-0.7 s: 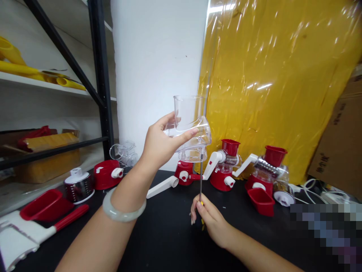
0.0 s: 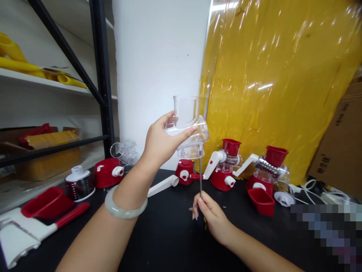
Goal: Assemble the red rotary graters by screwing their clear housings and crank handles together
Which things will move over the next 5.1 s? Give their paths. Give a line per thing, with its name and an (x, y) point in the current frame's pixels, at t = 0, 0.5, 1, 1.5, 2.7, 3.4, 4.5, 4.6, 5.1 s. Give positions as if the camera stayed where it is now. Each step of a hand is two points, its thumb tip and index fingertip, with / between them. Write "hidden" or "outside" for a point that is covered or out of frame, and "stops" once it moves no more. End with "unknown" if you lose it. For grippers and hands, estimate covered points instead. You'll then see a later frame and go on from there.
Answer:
right hand: (197, 198)/(195, 210) (192, 201)/(194, 202) (193, 215)/(190, 206) (192, 216)/(194, 207) (196, 211)/(195, 207) (195, 214)/(191, 203) (196, 216)/(191, 203) (194, 216)/(195, 209) (194, 216)/(199, 206)

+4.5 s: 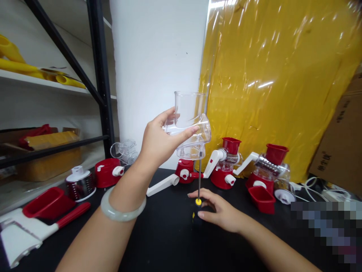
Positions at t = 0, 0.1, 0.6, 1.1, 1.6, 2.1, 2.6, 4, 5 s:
right hand: (196, 215)/(191, 202) (194, 215)/(196, 207) (194, 215)/(199, 204) (195, 215)/(196, 200) (197, 213)/(191, 196) (197, 213)/(192, 204) (195, 216)/(198, 209) (195, 219)/(197, 212) (195, 217)/(193, 208)

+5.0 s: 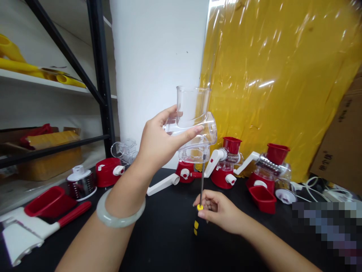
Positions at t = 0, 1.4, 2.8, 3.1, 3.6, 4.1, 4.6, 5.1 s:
clear plastic grater housing: (193, 125) (193, 125) (194, 125) (193, 125) (193, 125) (192, 125) (177, 122) (183, 128)
black and yellow screwdriver: (201, 197) (202, 198) (202, 199) (202, 200) (202, 202) (202, 202) (204, 200) (225, 175)
left hand: (201, 129)/(185, 108) (202, 130)/(184, 108) (201, 129)/(184, 108) (202, 129)/(185, 108) (201, 130)/(182, 107) (202, 129)/(184, 107) (180, 123)/(167, 111) (188, 127)/(173, 116)
right hand: (196, 216)/(194, 207) (198, 215)/(192, 199) (194, 225)/(197, 213) (195, 225)/(192, 209) (195, 229)/(195, 217) (194, 231)/(198, 217) (196, 217)/(197, 210) (214, 182)/(213, 189)

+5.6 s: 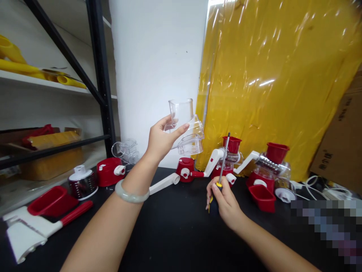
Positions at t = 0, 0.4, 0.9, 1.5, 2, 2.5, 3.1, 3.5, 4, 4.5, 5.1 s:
clear plastic grater housing: (184, 128) (185, 128) (190, 130) (191, 132) (184, 129) (178, 122) (182, 124) (186, 126) stops
black and yellow screwdriver: (221, 177) (232, 172) (229, 176) (216, 175) (209, 179) (200, 190) stops
left hand: (188, 125)/(177, 115) (190, 126)/(178, 114) (196, 130)/(181, 114) (200, 137)/(184, 115) (190, 130)/(175, 114) (182, 120)/(169, 112) (188, 122)/(173, 111) (193, 124)/(178, 112) (191, 123)/(176, 112) (193, 125)/(179, 111) (194, 125)/(179, 110)
right hand: (212, 182)/(212, 189) (221, 178)/(220, 182) (222, 174)/(220, 178) (204, 167)/(205, 169) (203, 178)/(204, 182) (193, 199)/(196, 203) (194, 200)/(196, 204) (194, 200)/(196, 203) (194, 200)/(193, 203) (192, 202)/(192, 194) (194, 212)/(195, 196)

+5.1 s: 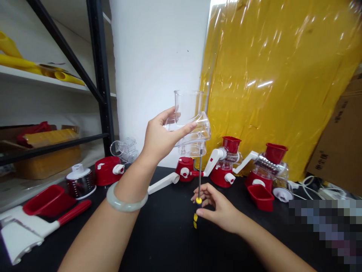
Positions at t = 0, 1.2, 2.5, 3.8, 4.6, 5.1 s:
right hand: (194, 211)/(195, 195) (194, 207)/(192, 202) (196, 208)/(195, 186) stops

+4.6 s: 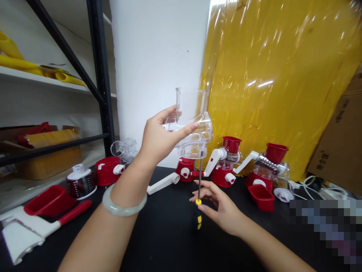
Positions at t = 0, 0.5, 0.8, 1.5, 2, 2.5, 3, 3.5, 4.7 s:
right hand: (197, 207)/(196, 184) (196, 208)/(196, 187) (198, 207)/(196, 185) (199, 211)/(197, 183) (200, 214)/(195, 185) (201, 239)/(191, 213) (197, 235)/(187, 206) (195, 233)/(185, 202) (197, 234)/(185, 201)

